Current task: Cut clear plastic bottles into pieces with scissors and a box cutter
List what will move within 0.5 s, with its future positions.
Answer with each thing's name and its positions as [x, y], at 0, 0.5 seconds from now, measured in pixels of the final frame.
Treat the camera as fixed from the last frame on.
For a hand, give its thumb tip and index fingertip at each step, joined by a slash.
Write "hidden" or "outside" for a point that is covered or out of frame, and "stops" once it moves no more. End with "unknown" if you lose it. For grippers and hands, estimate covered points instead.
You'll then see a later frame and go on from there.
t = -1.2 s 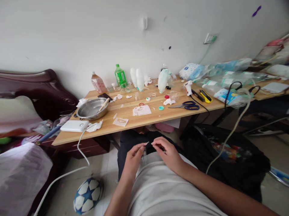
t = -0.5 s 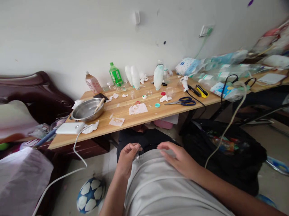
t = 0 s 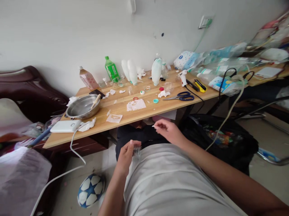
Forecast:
small plastic scrap: [153, 126] [158, 131]
left hand: [132, 140]/[140, 144] [128, 136]/[135, 140]
right hand: [155, 128]/[153, 128] [165, 132]/[162, 134]

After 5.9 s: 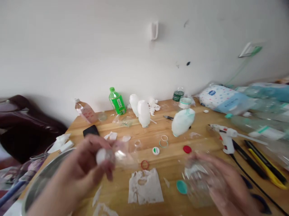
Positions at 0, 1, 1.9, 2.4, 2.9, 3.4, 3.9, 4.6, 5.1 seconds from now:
clear bottle top with white cap: [115, 156] [143, 191] [135, 187] [130, 183] [129, 185] [135, 169] [145, 164] [133, 158] [140, 156]
ribbed clear bottle body piece: hidden [164, 187] [159, 178] [161, 194] [163, 211] [172, 197] [168, 197] [155, 201] [155, 193]
left hand: [110, 153]/[106, 149] [156, 202]/[149, 174] [148, 197]/[138, 167] [142, 186]/[133, 171] [141, 187]/[129, 170] [127, 176]/[129, 166] [128, 184]/[136, 171] [128, 200]/[129, 168] [119, 178]/[121, 164]

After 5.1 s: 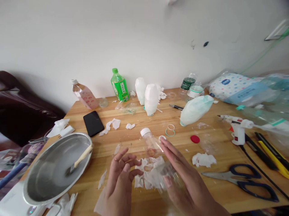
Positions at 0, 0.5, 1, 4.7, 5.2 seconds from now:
clear bottle top with white cap: [150, 142] [134, 146] [128, 150] outside hidden
ribbed clear bottle body piece: [170, 181] [172, 179] [185, 169] [212, 132] [212, 132]
left hand: [128, 164]/[128, 150] [129, 151]/[137, 143] [122, 156]/[132, 148] outside unknown
right hand: [166, 175]/[162, 145] [168, 175]/[159, 153] [186, 169]/[181, 153] unknown

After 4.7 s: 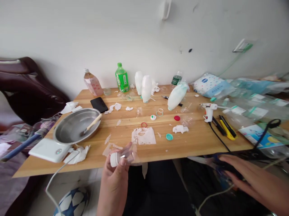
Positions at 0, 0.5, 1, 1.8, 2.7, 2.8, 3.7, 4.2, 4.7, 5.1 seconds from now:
clear bottle top with white cap: [123, 157] [125, 200] [134, 213] outside outside outside outside outside outside outside
left hand: [126, 154]/[121, 152] [126, 213]/[114, 189] outside/[130, 182] outside/[139, 188] outside/[139, 194] outside/[139, 195] [137, 208]/[147, 197] [139, 206]/[155, 206] [142, 208]/outside [142, 207]/[157, 210]

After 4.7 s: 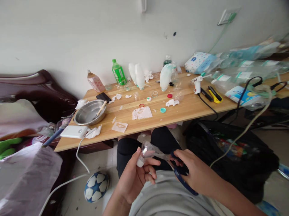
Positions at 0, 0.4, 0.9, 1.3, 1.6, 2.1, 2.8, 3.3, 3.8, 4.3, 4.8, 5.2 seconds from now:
blue-handled scissors: [172, 160] [172, 158] [175, 160] [176, 160] [177, 162] [173, 165] [174, 166] [175, 168] [175, 168] [176, 168] [175, 169] [176, 171]
clear bottle top with white cap: [144, 154] [143, 153] [143, 154] [146, 153] [145, 152] [145, 154] [146, 157] [146, 158] [148, 160] [148, 161] stops
left hand: [140, 148]/[154, 155] [139, 147]/[151, 149] [137, 146]/[149, 145] [142, 149]/[150, 148] [148, 153]/[148, 145] [150, 154]/[150, 148] [152, 158]/[149, 145] [152, 160]/[148, 145] [151, 160]/[149, 145] [151, 161]/[149, 147] [152, 161]/[149, 147] [153, 162]/[150, 149]
right hand: [178, 169]/[175, 164] [181, 170]/[176, 162] [182, 168]/[180, 165] [184, 168]/[182, 165] [184, 171]/[183, 168] [180, 176]/[177, 171] [180, 176]/[182, 175] [180, 176]/[184, 178] [183, 178]/[178, 171] [182, 178]/[185, 177] [182, 179]/[182, 178] [184, 179]/[186, 180]

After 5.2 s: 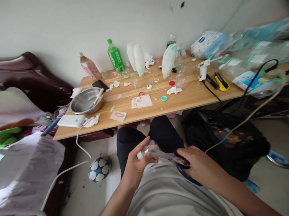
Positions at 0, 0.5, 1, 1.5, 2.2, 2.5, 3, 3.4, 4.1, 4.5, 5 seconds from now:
blue-handled scissors: [174, 158] [174, 159] [173, 160] [174, 161] [171, 163] [170, 162] [166, 163] stops
left hand: [152, 150]/[149, 137] [154, 151]/[149, 136] [155, 151]/[150, 137] [153, 153]/[148, 139] [153, 151]/[147, 137] [152, 151]/[145, 138] [149, 149]/[143, 138] [151, 149]/[143, 141] [150, 147]/[146, 146] [149, 147]/[147, 141] [149, 147]/[140, 135]
right hand: [182, 164]/[184, 166] [181, 168]/[182, 168] [183, 169]/[182, 168] [183, 169]/[181, 169] [178, 172]/[177, 170] [177, 171]/[176, 169] [172, 172]/[171, 169] [167, 171]/[165, 168] [167, 173]/[165, 167] [168, 171]/[168, 168] [169, 169]/[169, 168]

